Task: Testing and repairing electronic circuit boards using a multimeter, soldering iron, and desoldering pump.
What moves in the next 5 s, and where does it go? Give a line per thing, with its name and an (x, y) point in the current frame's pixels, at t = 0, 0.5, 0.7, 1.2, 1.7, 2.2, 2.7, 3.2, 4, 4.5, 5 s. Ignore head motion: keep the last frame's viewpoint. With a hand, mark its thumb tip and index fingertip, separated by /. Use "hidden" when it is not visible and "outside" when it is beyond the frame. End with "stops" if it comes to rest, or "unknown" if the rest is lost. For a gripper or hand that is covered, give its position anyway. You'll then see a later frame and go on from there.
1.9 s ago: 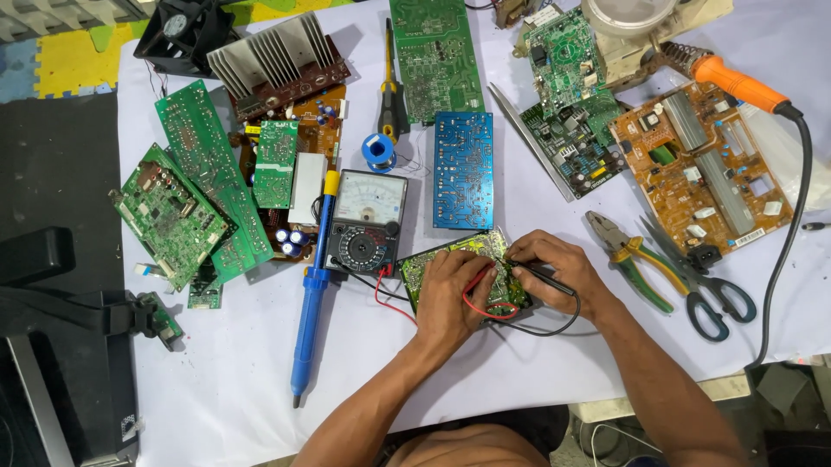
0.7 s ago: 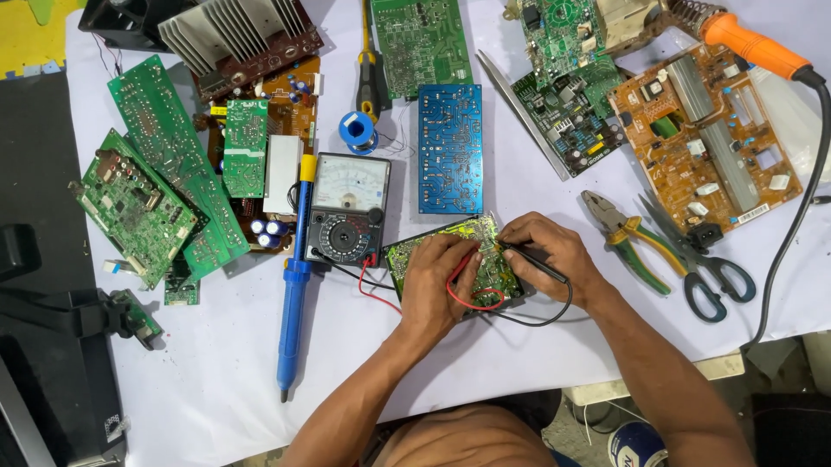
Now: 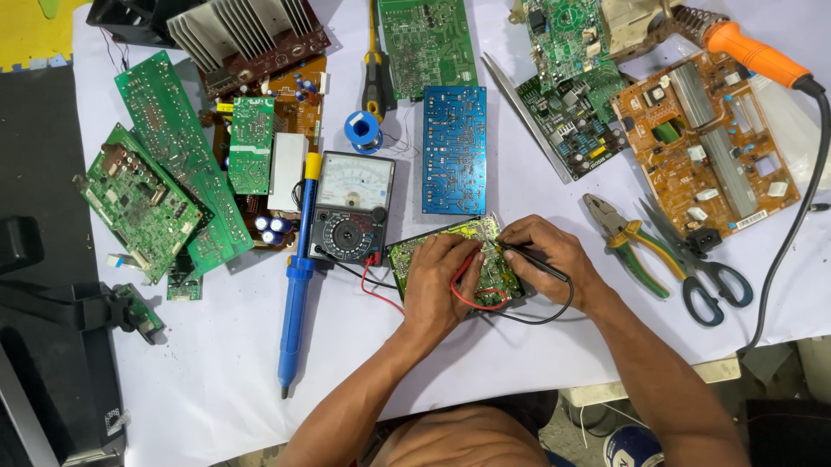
red multimeter probe: (464, 266) (463, 266) (464, 267) (464, 268) (463, 269) (462, 264) (463, 264) (454, 261) stops
black multimeter probe: (538, 262) (539, 258) (536, 262) (534, 260) (534, 260) (536, 262) (534, 261) (535, 261) (527, 260) (523, 261) (517, 260)
left hand: (484, 254)/(482, 246) (482, 254)/(483, 246) (483, 254)/(482, 246) (484, 254)/(484, 246) (486, 258)/(485, 250) (481, 254)/(482, 244) (481, 250)/(480, 240) (475, 251)/(472, 239) (470, 249)/(466, 238) stops
right hand: (506, 254)/(508, 245) (510, 247)/(510, 239) (506, 253)/(504, 244) (504, 252)/(503, 243) (504, 252)/(505, 242) (504, 254)/(504, 245) (504, 251)/(503, 242) (504, 253)/(504, 240) (498, 248)/(497, 237) (495, 247)/(493, 236) (492, 246)/(490, 233)

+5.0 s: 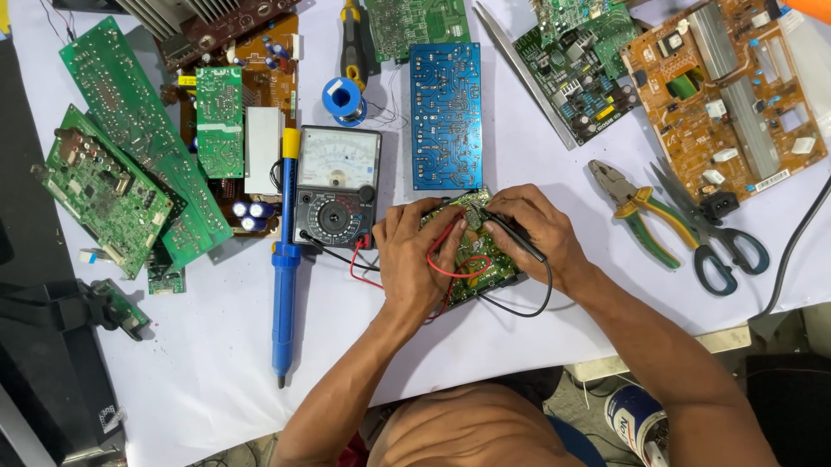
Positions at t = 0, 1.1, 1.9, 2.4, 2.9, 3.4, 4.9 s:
black multimeter probe: (515, 236) (524, 237) (528, 240) (536, 240) stops
left hand: (463, 225)/(461, 210) (468, 228)/(467, 213) (468, 228)/(468, 212) (468, 231)/(467, 218) (469, 235)/(468, 224) stops
right hand: (487, 222)/(485, 208) (493, 221)/(491, 208) (495, 223)/(496, 213) (500, 219)/(498, 210) (505, 225)/(501, 218) stops

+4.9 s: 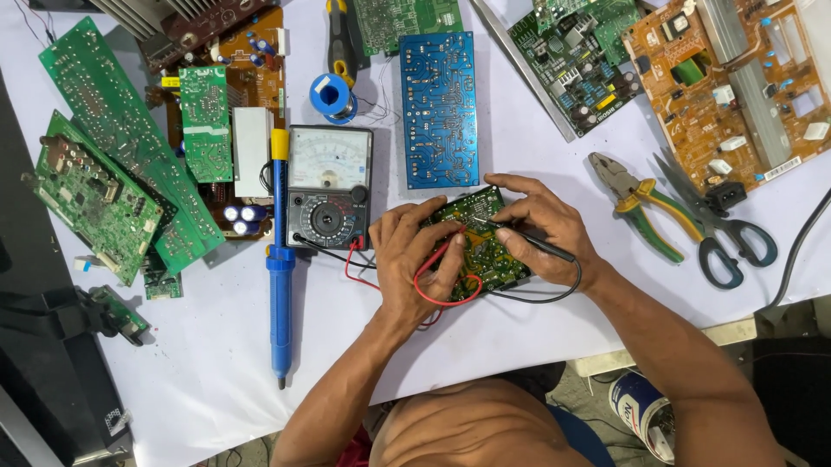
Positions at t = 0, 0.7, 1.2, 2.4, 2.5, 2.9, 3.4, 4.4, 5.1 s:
black multimeter probe: (538, 243) (537, 241) (541, 243) (538, 242) (537, 242) (535, 241) (533, 242) (519, 251) (521, 252)
right hand: (504, 229)/(498, 222) (500, 226)/(492, 219) (503, 227)/(497, 222) (500, 228)/(493, 218) (499, 228)/(492, 219) (498, 227)/(490, 218) (496, 231)/(491, 220) (480, 241)/(478, 225) (481, 239)/(476, 225)

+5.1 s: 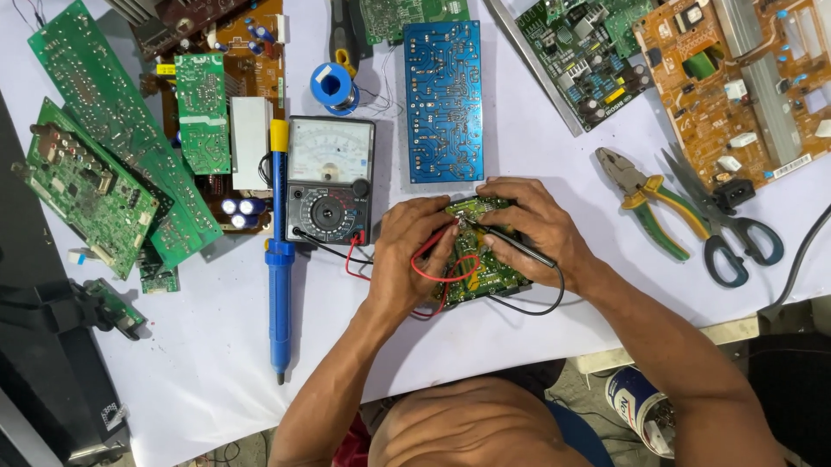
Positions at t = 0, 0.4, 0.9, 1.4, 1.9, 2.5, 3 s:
red multimeter probe: (431, 241) (428, 259) (415, 259) (416, 256) (417, 255) (412, 256) (409, 255)
black multimeter probe: (525, 248) (519, 249) (511, 250) (493, 240) stops
left hand: (459, 230)/(456, 220) (446, 249)/(441, 237) (436, 242)/(435, 227) (436, 239)/(433, 228) (437, 236)/(434, 225) (431, 236)/(433, 226) (426, 233)/(426, 225)
right hand: (483, 235)/(479, 220) (484, 238)/(481, 224) (474, 237)/(471, 224) (456, 226)/(455, 215) (462, 227)/(458, 219) (462, 225)/(459, 217) (459, 233)/(452, 224)

